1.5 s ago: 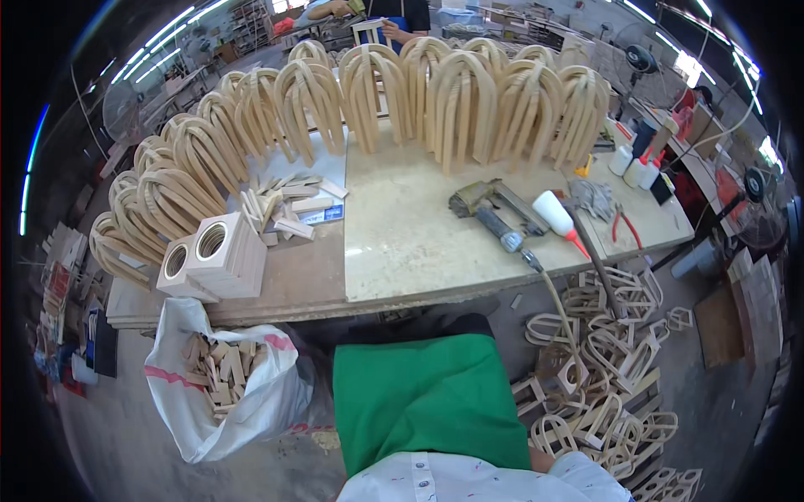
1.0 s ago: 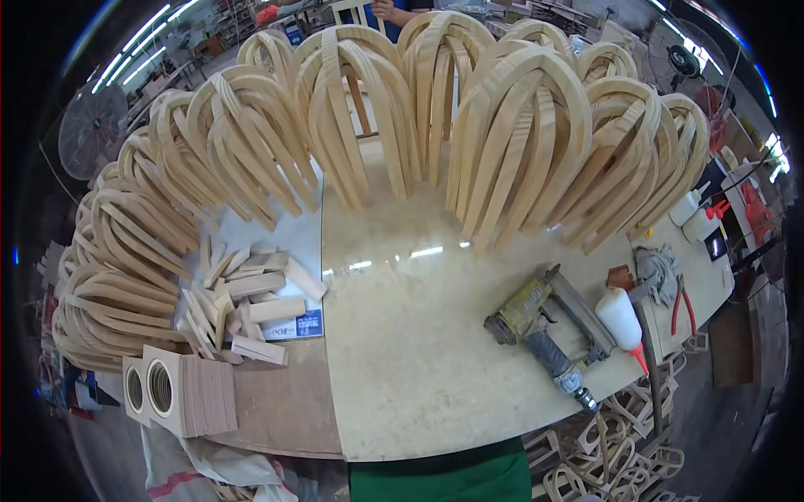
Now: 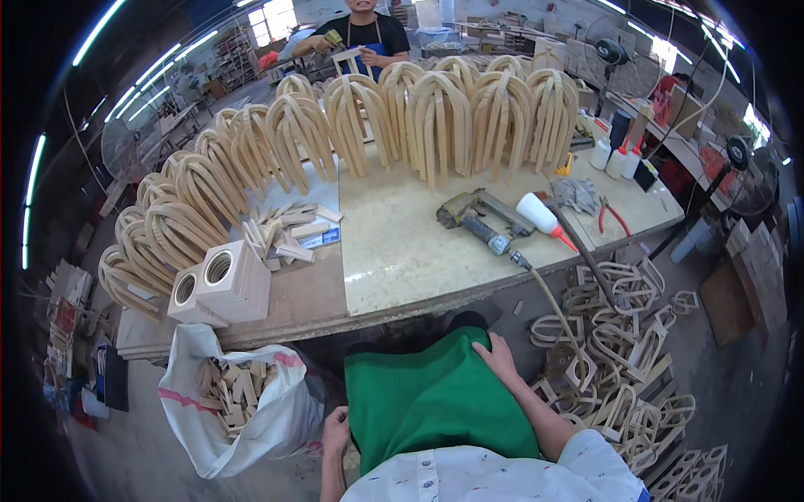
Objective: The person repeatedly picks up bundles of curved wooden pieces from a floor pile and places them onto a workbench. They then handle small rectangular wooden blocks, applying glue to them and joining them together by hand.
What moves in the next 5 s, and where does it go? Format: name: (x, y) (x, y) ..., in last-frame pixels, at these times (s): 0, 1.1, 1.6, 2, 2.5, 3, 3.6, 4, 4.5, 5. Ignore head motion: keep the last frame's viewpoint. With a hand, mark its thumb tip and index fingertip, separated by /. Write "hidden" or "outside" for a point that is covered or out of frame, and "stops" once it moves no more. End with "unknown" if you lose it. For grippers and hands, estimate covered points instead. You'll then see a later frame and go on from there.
left hand: (356, 416)/(357, 415) (329, 407)/(323, 405) (362, 378)/(354, 357) (339, 410)/(324, 398) (343, 390)/(338, 376) (361, 397)/(357, 377) (366, 398)/(363, 380) (347, 390)/(351, 373) (359, 386)/(359, 369) (342, 381)/(340, 369)
right hand: (475, 345)/(491, 331) (478, 380)/(483, 357) (464, 372)/(476, 350) (510, 364)/(511, 359) (493, 374)/(503, 360) (507, 373)/(511, 370) (507, 375)/(510, 372) (516, 368)/(516, 368) (534, 369)/(533, 370) (539, 363)/(537, 359)

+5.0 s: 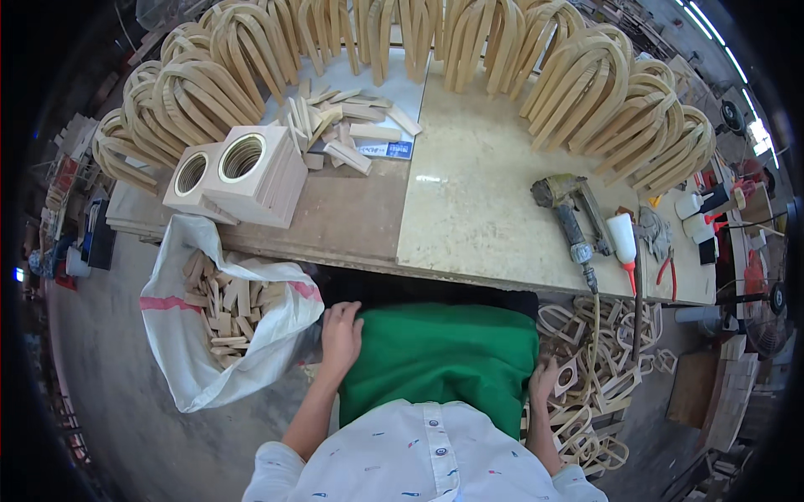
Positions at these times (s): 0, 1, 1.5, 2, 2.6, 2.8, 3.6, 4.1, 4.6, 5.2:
bunch of small rectangular wooden blocks: (404, 120) (400, 122) (475, 189) (474, 220) (437, 215) (448, 207) (442, 218) (467, 219) (465, 222) (457, 223)
left hand: (358, 320)/(360, 306) (370, 113)/(377, 103) (387, 141)/(394, 129) (437, 189)/(444, 185) (428, 210)/(431, 192) (439, 210)/(444, 188) (436, 215)/(443, 195) (391, 168)/(395, 150) (427, 182)/(430, 166) (446, 213)/(455, 196)
right hand: (544, 362)/(543, 357) (412, 137)/(410, 131) (476, 205)/(473, 189) (478, 224)/(475, 210) (464, 227)/(473, 227) (443, 234)/(457, 226) (447, 237)/(452, 225) (468, 228)/(464, 209) (467, 232)/(466, 214) (463, 234)/(461, 217)

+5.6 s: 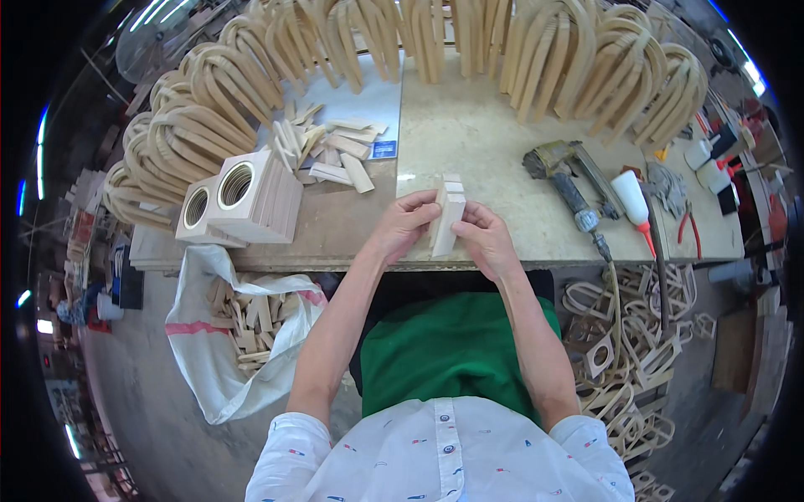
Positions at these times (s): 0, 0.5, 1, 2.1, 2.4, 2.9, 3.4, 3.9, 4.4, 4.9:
white glue bottle with red nozzle: (632, 201) (632, 201) (632, 201) (632, 201) (632, 201) (632, 201) (632, 201) (630, 192) (634, 190) (702, 177)
bunch of small rectangular wooden blocks: (447, 216) (447, 216) (447, 207) (433, 193) (435, 193) (464, 271) (432, 291) (418, 292) (421, 299) (469, 282)
left hand: (436, 206)/(445, 193) (354, 180)/(368, 166) (431, 189)/(435, 173) (430, 217)/(434, 187) (432, 216)/(436, 185) (465, 277)/(464, 247) (433, 300)/(431, 285) (417, 303)/(415, 288) (427, 312)/(417, 293) (472, 290)/(469, 269)
right hand: (455, 224)/(450, 203) (456, 226)/(451, 201) (453, 221)/(452, 197) (496, 228)/(497, 218) (488, 231)/(492, 221) (480, 266)/(472, 253) (493, 289)/(489, 273) (640, 193)/(645, 182) (632, 200)/(636, 177) (708, 173)/(703, 159)

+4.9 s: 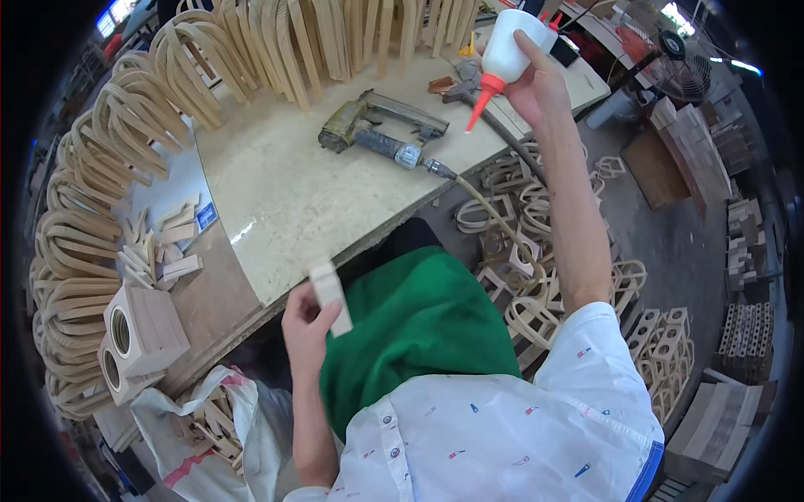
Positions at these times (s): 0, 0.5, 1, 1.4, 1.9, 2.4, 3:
white glue bottle with red nozzle: (513, 48) (414, 85) (401, 100) (396, 102) (392, 108) (395, 112) (421, 111)
bunch of small rectangular wooden blocks: (330, 297) (336, 242) (332, 249) (327, 247) (322, 247) (316, 250) (304, 242)
left hand: (336, 304)/(323, 285) (346, 255)/(331, 234) (343, 261)/(328, 240) (336, 258)/(324, 238) (331, 259)/(321, 239) (323, 261)/(314, 244) (313, 255)/(300, 237)
right hand: (516, 39)/(506, 30) (429, 77)/(408, 62) (402, 99)/(393, 79) (397, 105)/(386, 81) (395, 109)/(383, 86) (394, 117)/(386, 88) (418, 115)/(416, 80)

